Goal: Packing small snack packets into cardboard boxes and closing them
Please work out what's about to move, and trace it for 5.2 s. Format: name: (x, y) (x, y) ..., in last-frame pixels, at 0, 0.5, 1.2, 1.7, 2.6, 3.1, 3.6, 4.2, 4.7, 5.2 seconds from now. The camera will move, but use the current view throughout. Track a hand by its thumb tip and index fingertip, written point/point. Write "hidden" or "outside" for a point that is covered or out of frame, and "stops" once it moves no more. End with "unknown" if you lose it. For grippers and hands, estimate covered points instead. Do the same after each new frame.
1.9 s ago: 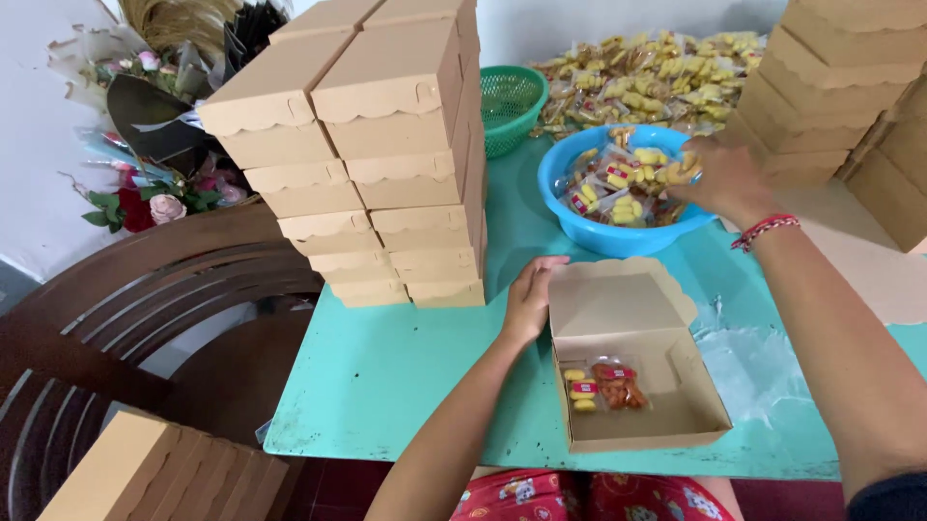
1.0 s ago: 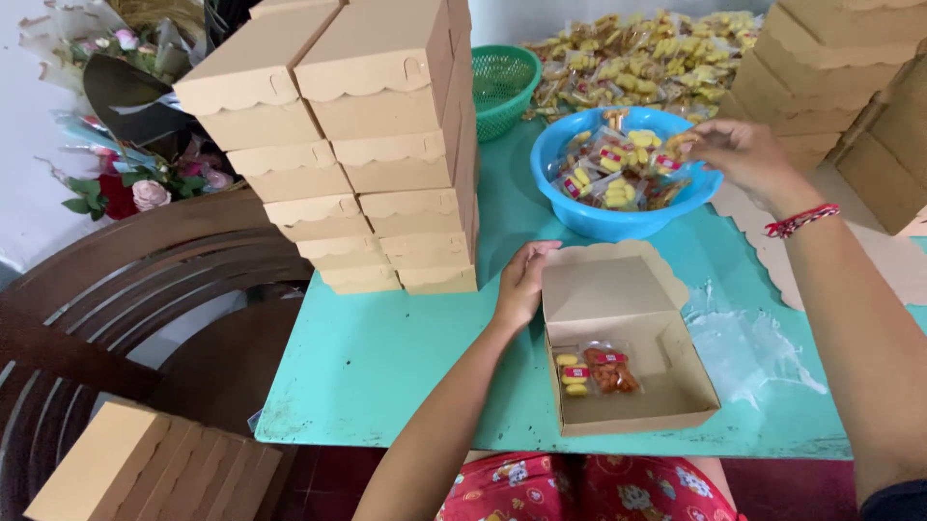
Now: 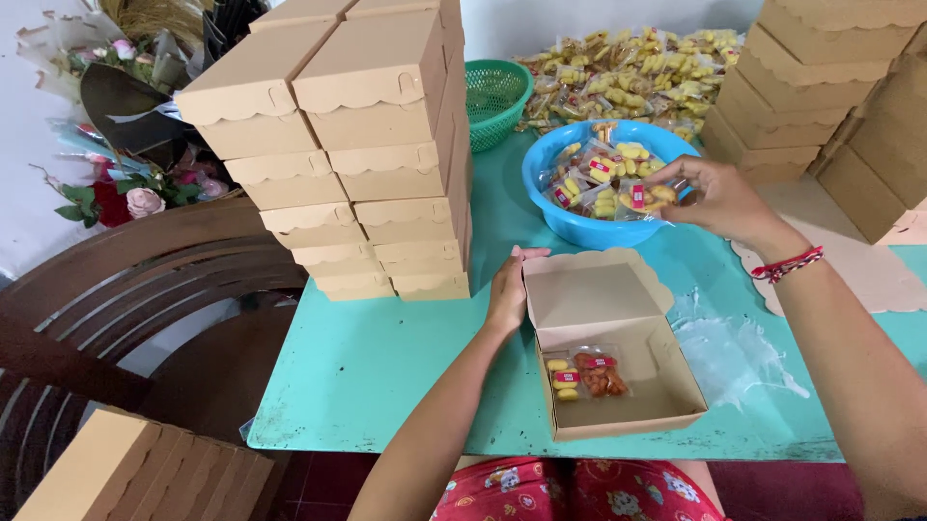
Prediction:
kraft cardboard box with scalloped lid: (614, 359) (613, 358) (604, 359) (604, 358) (609, 357) (610, 356) (612, 356) (618, 356) (610, 358) (598, 307)
clear snack packet with red label: (647, 197) (646, 221) (634, 362) (644, 361) (652, 361) (644, 367) (643, 367) (657, 361) stops
left hand: (514, 247)/(549, 254) (516, 249)/(549, 256) (519, 249)/(550, 255) (519, 248)/(549, 256) (523, 250)/(550, 255) (525, 251)/(552, 255) (526, 250)/(550, 248) (526, 261)/(541, 248) (498, 246)/(520, 240) (519, 248)/(525, 252)
right hand: (655, 211)/(646, 184) (640, 243)/(624, 182) (642, 377)/(632, 335) (658, 385)/(654, 341) (682, 366)/(635, 349) (678, 365)/(633, 363) (664, 379)/(634, 352) (662, 272)/(672, 270) (661, 286)/(637, 268) (674, 266)/(653, 251)

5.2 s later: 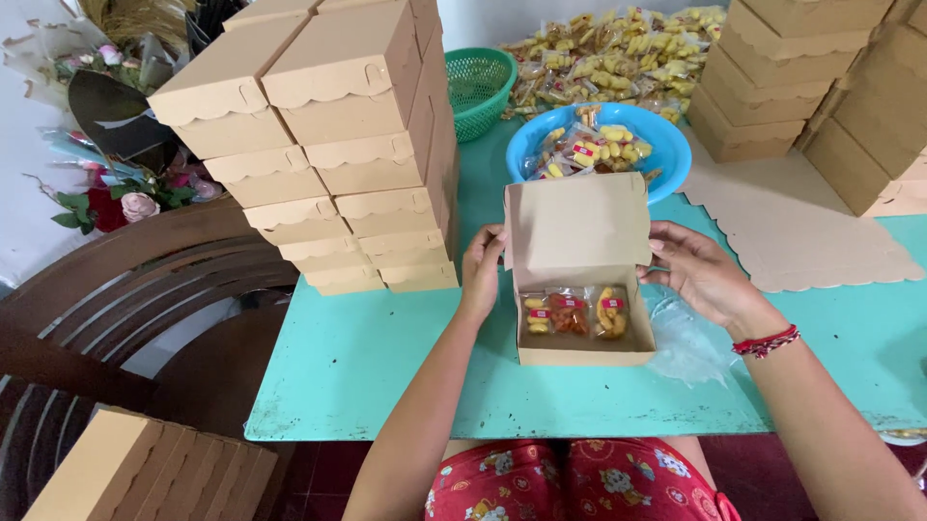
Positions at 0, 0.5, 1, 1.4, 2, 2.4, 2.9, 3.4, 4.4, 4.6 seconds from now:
left hand: (502, 234)/(508, 239) (502, 237)/(511, 227) (500, 253)/(521, 236) (485, 237)/(521, 258) (510, 241)/(522, 222) (540, 267)/(534, 232) (528, 318)/(525, 233) stops
right hand: (654, 245)/(634, 232) (643, 250)/(627, 233) (638, 263)/(626, 243) (637, 275)/(623, 247) (627, 289)/(616, 238) (620, 322)/(611, 236) (624, 313)/(617, 235) (625, 300)/(616, 232) stops

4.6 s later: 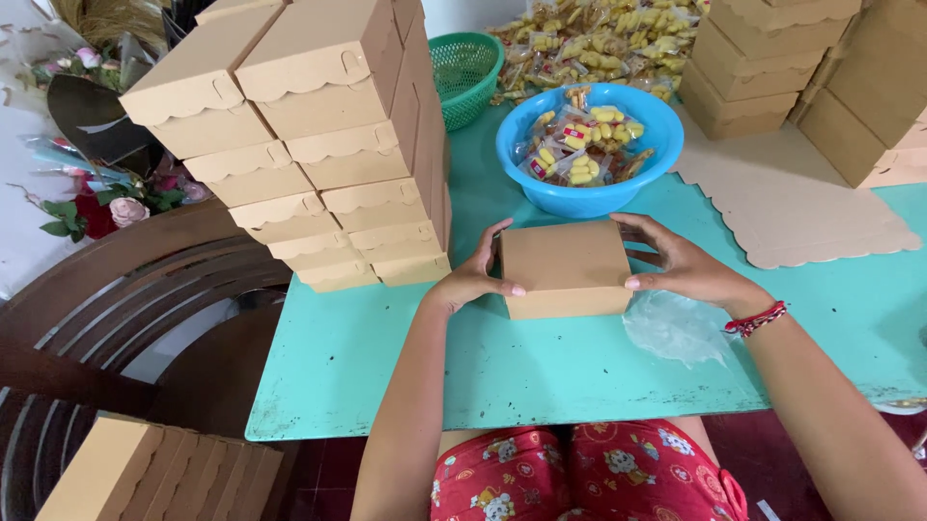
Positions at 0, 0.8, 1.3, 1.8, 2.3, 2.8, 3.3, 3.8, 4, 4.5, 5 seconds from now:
kraft cardboard box with scalloped lid: (566, 268) (565, 269) (565, 269) (563, 316) (563, 322) (562, 321) (563, 321) (565, 320) stops
left hand: (526, 301)/(515, 222) (525, 303)/(515, 223) (525, 302)/(515, 221) (535, 281)/(540, 264) (534, 279)/(539, 276) (539, 278)/(541, 273) (539, 276)/(538, 277) (531, 276)/(531, 277) (530, 273)/(529, 274) (524, 269)/(526, 272) (518, 267)/(520, 272)
right hand: (617, 286)/(608, 215) (616, 291)/(607, 215) (616, 295)/(609, 215) (610, 306)/(589, 241) (560, 274)/(552, 273) (556, 269)/(552, 278) (556, 270)/(556, 278) (563, 267)/(558, 277) (574, 264)/(568, 273) (580, 257)/(576, 266) (589, 253)/(586, 267)

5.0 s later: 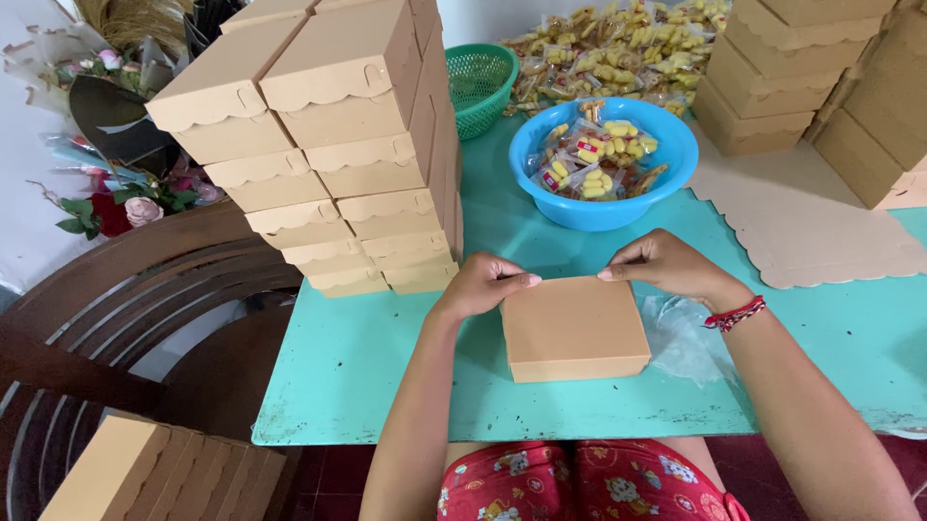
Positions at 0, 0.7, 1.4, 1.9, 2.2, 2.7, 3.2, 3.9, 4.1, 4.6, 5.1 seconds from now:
left hand: (528, 280)/(530, 284) (534, 279)/(530, 277) (580, 362)/(580, 357) (576, 359)/(574, 358) (566, 361)/(565, 359) (553, 358)/(554, 357) (535, 359)/(537, 358) (505, 282)/(489, 313) (511, 285)/(496, 315) (514, 289)/(509, 310) (515, 297)/(502, 325)
right hand: (601, 268)/(597, 282) (599, 265)/(597, 275) (591, 364)/(580, 351) (592, 357)/(584, 353) (603, 362)/(597, 354) (613, 362)/(607, 353) (623, 364)/(616, 354) (636, 270)/(653, 303) (620, 271)/(642, 301) (626, 265)/(638, 301) (638, 266)/(654, 309)

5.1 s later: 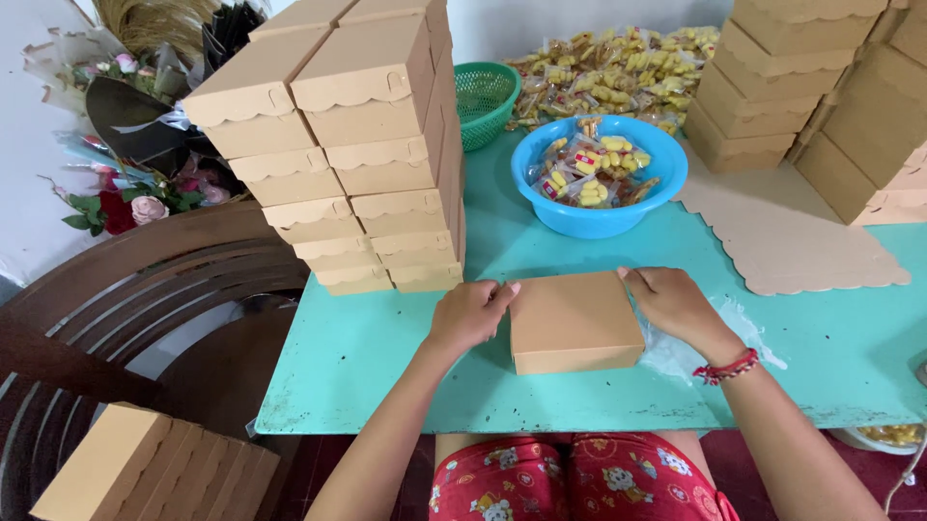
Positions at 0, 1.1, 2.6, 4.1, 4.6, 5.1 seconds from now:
kraft cardboard box with scalloped lid: (575, 321) (572, 322) (573, 325) (558, 345) (478, 356) (338, 358)
left hand: (512, 292)/(499, 319) (517, 316)/(504, 345) (485, 314)/(495, 312) (556, 423)/(491, 305) (477, 420)/(420, 344) (360, 419)/(283, 374)
right hand: (629, 267)/(643, 308) (626, 301)/(641, 330) (654, 317)/(648, 338) (605, 338)/(606, 295) (614, 332)/(601, 296) (609, 329)/(594, 310)

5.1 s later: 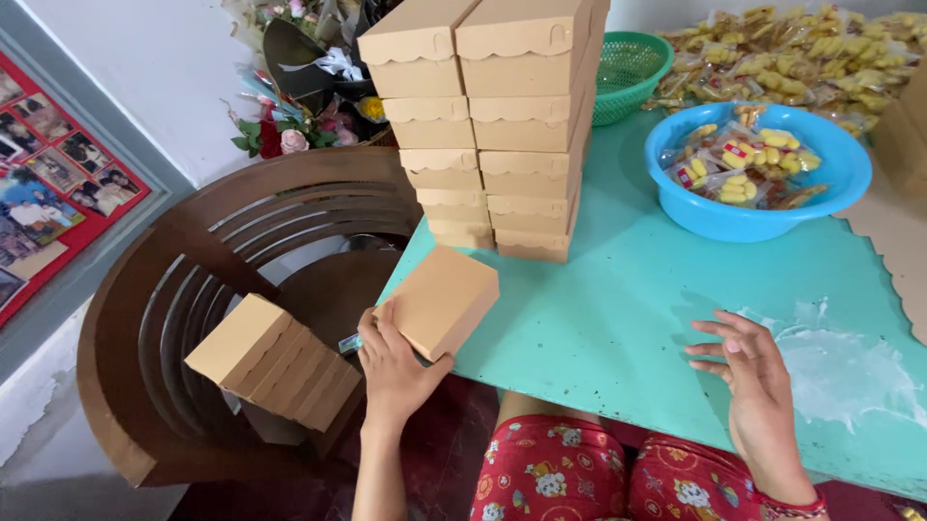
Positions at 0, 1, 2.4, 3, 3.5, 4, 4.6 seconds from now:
kraft cardboard box with scalloped lid: (439, 301) (439, 279) (445, 256) stops
left hand: (450, 359)/(393, 302) (480, 328)/(375, 301) (597, 338)/(581, 295) (675, 369)/(690, 335) (671, 376)/(672, 331) (660, 358)/(667, 339) (662, 358)/(666, 339)
right hand: (731, 337)/(715, 314) (719, 334)/(704, 322) (707, 345)/(692, 331) (748, 333)/(733, 325) outside outside outside

